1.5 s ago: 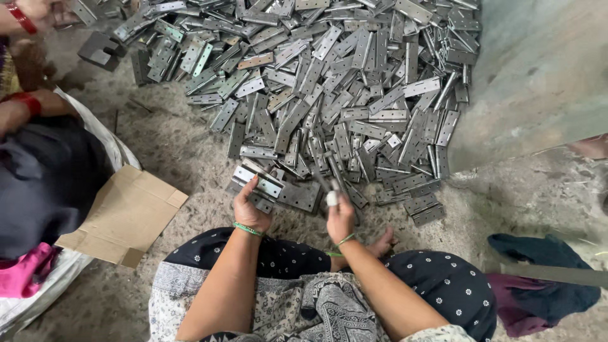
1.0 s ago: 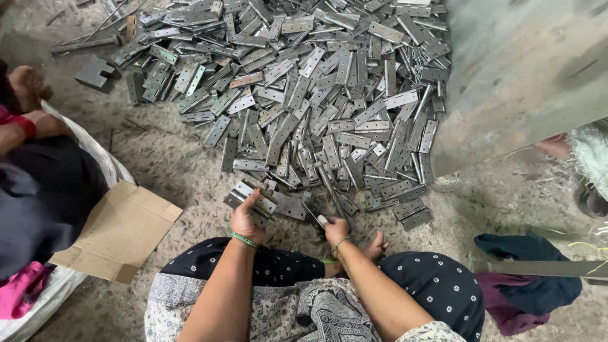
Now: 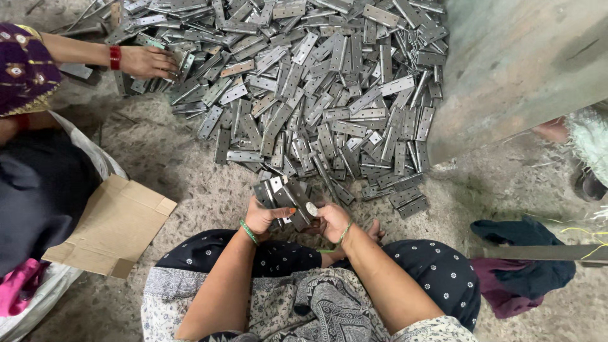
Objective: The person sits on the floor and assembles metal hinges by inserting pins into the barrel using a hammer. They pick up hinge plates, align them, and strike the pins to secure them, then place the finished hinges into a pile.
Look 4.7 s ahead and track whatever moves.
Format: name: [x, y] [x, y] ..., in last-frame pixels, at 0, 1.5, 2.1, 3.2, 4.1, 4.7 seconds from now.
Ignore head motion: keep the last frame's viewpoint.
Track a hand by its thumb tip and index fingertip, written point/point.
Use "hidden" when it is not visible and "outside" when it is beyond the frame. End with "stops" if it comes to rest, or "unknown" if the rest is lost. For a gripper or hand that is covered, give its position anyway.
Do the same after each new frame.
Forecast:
stack of steel hinges: [275, 197] [255, 192] [250, 196] [275, 205] [265, 202] [247, 199]
steel hinge: hidden [398, 166] [312, 190] [294, 199] hidden hidden
left hand: [292, 212]/[289, 194] [257, 185]/[260, 179] [248, 190]/[254, 184] [292, 212]/[285, 199] [244, 190]/[259, 184] [241, 190]/[246, 183]
right hand: [314, 210]/[304, 207] [388, 175]/[401, 166] [319, 207]/[315, 200] [307, 211]/[302, 209] [372, 167]/[376, 162] [381, 193]/[400, 190]

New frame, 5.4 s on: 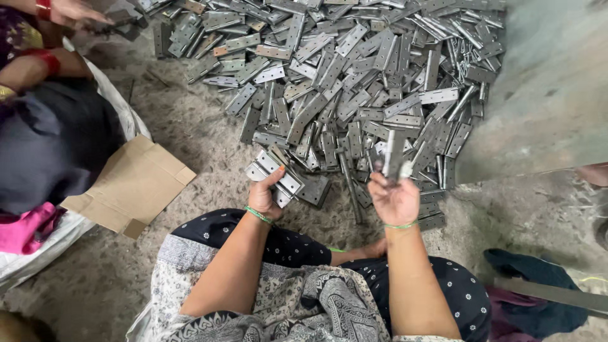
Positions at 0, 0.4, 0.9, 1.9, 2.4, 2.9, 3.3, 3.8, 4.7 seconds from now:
stack of steel hinges: [275, 178] [281, 177] [283, 180] [330, 197] [318, 193] [318, 194] [318, 196] stops
steel hammering rod: [350, 187] [350, 187] [350, 187] [350, 187] [354, 179] [371, 167] [326, 198] [319, 201] [317, 201]
steel hinge: [394, 157] [332, 179] [332, 197] hidden hidden hidden hidden hidden hidden
left hand: [281, 170]/[279, 162] [291, 172]/[287, 164] [292, 173]/[287, 166] [340, 207]/[335, 188] [325, 204]/[322, 186] [323, 203]/[324, 186] [325, 208]/[325, 191] [322, 211]/[324, 192] [317, 208]/[318, 190]
right hand: [400, 176]/[389, 162] [344, 200]/[340, 194] [350, 206]/[352, 201] [337, 208]/[337, 191] [354, 207]/[365, 187] [371, 195]/[369, 187] [332, 222]/[333, 216] [330, 227]/[328, 227] [332, 229]/[331, 224]

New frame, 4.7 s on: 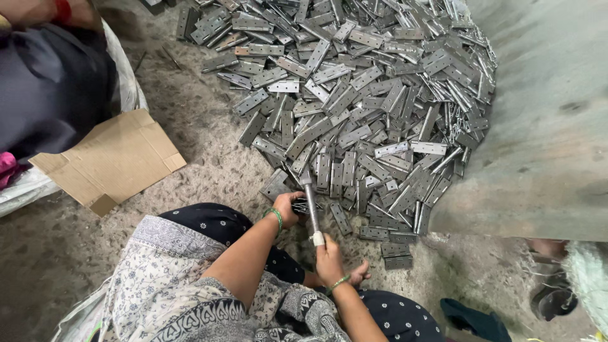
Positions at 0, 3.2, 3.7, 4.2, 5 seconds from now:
steel hammering rod: [312, 207] [367, 202] stops
steel hinge: hidden hidden [377, 212] [358, 194] [321, 206]
left hand: [302, 215]/[307, 198] [290, 162]/[293, 161] [299, 191]/[299, 190] unknown
right hand: [317, 237]/[316, 232] [395, 223]/[398, 213] [358, 211]/[367, 201] [349, 201]/[359, 188] [321, 208]/[319, 206]

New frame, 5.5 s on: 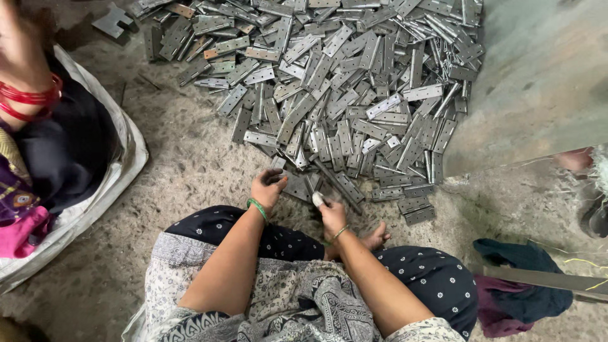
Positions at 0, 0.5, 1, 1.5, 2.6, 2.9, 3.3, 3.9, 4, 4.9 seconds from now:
steel hinge: [313, 191] [309, 195] [309, 193] [305, 195] [297, 193] [290, 182] [262, 172] [275, 172] [276, 170] [260, 165]
steel hinge: [414, 204] [414, 204] [414, 204] [414, 204] [414, 204] [414, 204] [405, 196] [399, 196] [402, 186] [320, 172]
left hand: [286, 180]/[282, 172] [285, 184]/[277, 177] [299, 183]/[293, 175] [296, 185]/[292, 178] [296, 188]/[292, 179] [282, 173]/[284, 172] [270, 168]/[255, 150] [279, 164]/[279, 155] [282, 163]/[281, 157] [278, 162]/[273, 159]
right hand: [315, 201]/[315, 195] [313, 204]/[313, 198] [321, 200]/[312, 197] [318, 204]/[315, 197] [312, 196]/[308, 196] [334, 185]/[338, 179] [399, 206]/[424, 192] [404, 193]/[410, 183] [401, 188]/[405, 178] [328, 191]/[322, 190]

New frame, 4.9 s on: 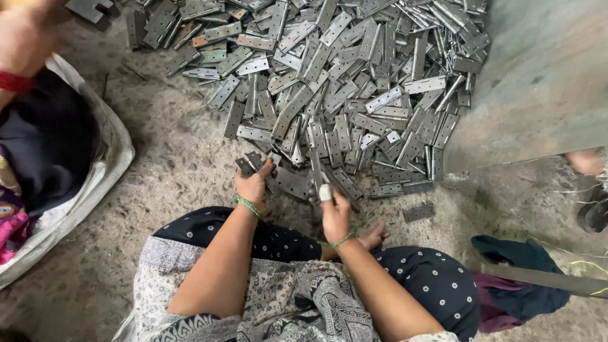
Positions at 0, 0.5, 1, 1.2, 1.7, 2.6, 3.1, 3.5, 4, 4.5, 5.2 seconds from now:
steel hinge: [253, 166] [253, 169] [251, 174] [251, 176] [273, 177] [275, 176] [272, 178] [273, 173] [270, 168] [270, 171] [264, 176]
steel hinge: [316, 173] [307, 193] [308, 183] [306, 195] [294, 188] [301, 187] hidden hidden hidden hidden hidden
steel hinge: [418, 212] [418, 212] [418, 212] [418, 212] [418, 212] [418, 212] [418, 212] [418, 212] [418, 205] [382, 169] [302, 199]
left hand: [272, 164]/[267, 160] [270, 169]/[265, 166] [268, 174]/[262, 170] [269, 174]/[263, 169] [295, 190]/[280, 176] [292, 187]/[286, 175] [283, 177]/[282, 167] [284, 176]/[280, 164] [281, 169]/[279, 159] [282, 170]/[278, 162] [276, 176]/[270, 169]
right hand: [324, 192]/[318, 190] [310, 204]/[311, 198] [310, 205]/[311, 196] [307, 207]/[309, 201] [302, 203]/[300, 196] [314, 190]/[309, 188] [310, 193]/[310, 183] [417, 195]/[443, 203] [408, 201]/[422, 206] [393, 169]/[388, 173] [311, 202]/[311, 188]

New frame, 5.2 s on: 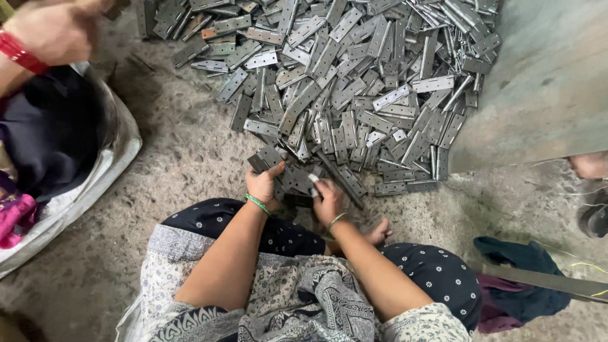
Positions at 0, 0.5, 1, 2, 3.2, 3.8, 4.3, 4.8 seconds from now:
steel hinge: [269, 165] [268, 161] [264, 157] [266, 161] [288, 172] [289, 173] [280, 167] [268, 161]
steel hinge: [306, 190] [299, 203] [318, 175] [311, 170] [315, 182] [325, 168] hidden hidden
left hand: [282, 166]/[275, 159] [282, 164]/[276, 156] [279, 160]/[271, 151] [281, 163]/[273, 157] [307, 187]/[304, 170] [288, 169]/[284, 161] [283, 162]/[285, 153] [271, 155]/[268, 146]
right hand: [315, 194]/[316, 180] [309, 207]/[307, 193] [334, 181]/[326, 178] [321, 189]/[321, 185] [324, 192]/[319, 186] [332, 179]/[328, 172] [353, 172]/[358, 165] [353, 179]/[357, 168]

